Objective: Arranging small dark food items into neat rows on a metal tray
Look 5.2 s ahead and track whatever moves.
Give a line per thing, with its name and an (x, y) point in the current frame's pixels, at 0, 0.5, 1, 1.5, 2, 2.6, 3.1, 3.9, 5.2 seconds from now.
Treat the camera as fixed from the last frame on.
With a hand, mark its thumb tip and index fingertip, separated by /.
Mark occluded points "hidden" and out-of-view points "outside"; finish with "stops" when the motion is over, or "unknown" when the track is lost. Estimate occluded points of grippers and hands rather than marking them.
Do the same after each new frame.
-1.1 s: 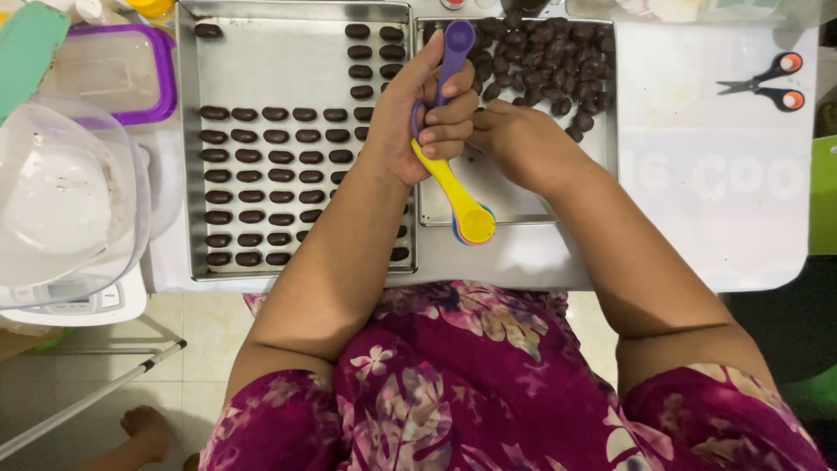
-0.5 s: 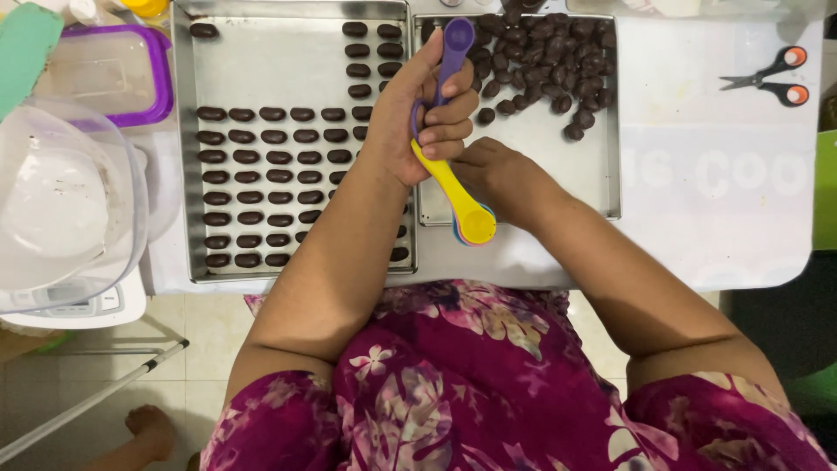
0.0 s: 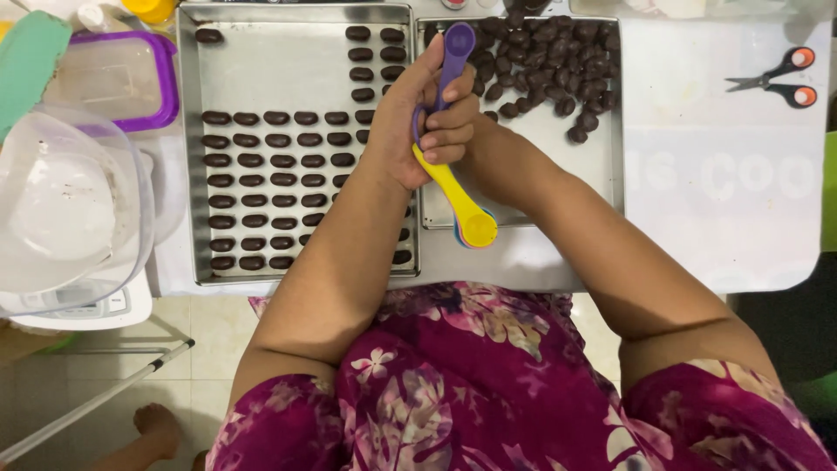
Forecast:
set of colorful measuring spoons: (437, 157) (449, 164) (456, 177) (457, 178) (446, 165) (451, 169) stops
small piece of dark chocolate dough: hidden (521, 118) (506, 95) (509, 95) (485, 69) (492, 76) (496, 79) (500, 84) (494, 79)
left hand: (441, 35)/(448, 98) (471, 59)/(472, 114) (495, 82)/(487, 139) (499, 84)/(489, 142) (473, 62)/(470, 119) (480, 67)/(477, 126) (486, 71)/(485, 127) (487, 77)/(484, 130) (479, 79)/(480, 129)
right hand: (449, 154)/(434, 141) (523, 134)/(516, 105) (506, 90)/(509, 84) (509, 86)/(511, 76) (511, 137)/(506, 134) (491, 79)/(509, 67) (496, 65)/(497, 63) (483, 100)/(491, 65) (495, 79)/(496, 63)

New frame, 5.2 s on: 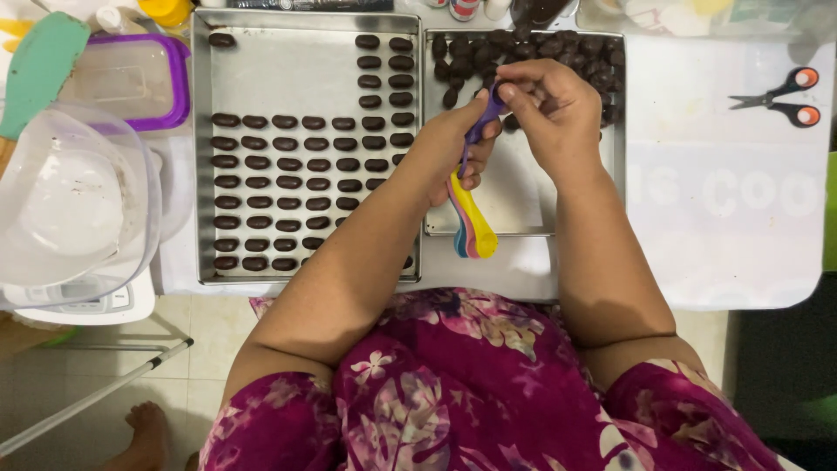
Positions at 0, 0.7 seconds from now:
small piece of dark chocolate dough: (502, 88) (523, 78)
right hand: (503, 88)/(504, 73) (522, 79)/(528, 69)

